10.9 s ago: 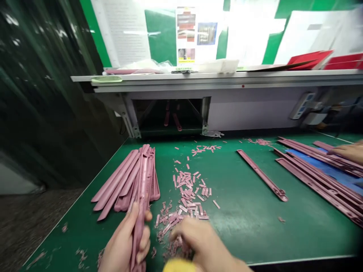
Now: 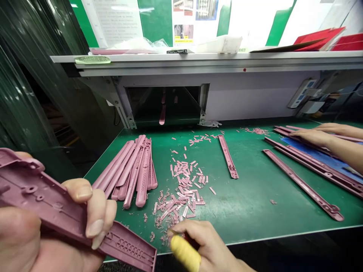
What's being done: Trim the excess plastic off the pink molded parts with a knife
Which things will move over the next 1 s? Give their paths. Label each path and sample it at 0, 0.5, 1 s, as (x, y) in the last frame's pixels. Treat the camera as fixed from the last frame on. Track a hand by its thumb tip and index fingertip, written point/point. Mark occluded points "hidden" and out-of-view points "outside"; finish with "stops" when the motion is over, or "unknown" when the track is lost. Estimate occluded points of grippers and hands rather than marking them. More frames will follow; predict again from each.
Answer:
small trimming knife: (180, 235) (198, 204) (156, 258)
right hand: (170, 254)/(166, 245) (176, 212)/(176, 221) (161, 260)/(167, 256)

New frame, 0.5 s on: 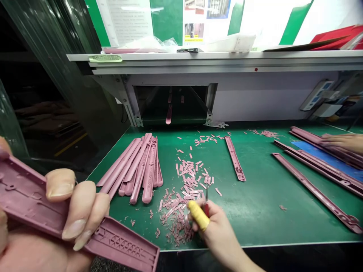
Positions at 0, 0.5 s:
small trimming knife: (206, 204) (163, 254)
right hand: (184, 210)/(183, 220) (167, 257)/(174, 254)

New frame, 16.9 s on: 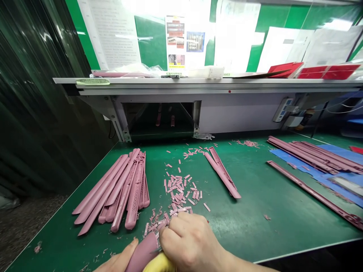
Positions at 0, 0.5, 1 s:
right hand: (160, 241)/(170, 249) (163, 229)/(178, 242) (143, 271)/outside

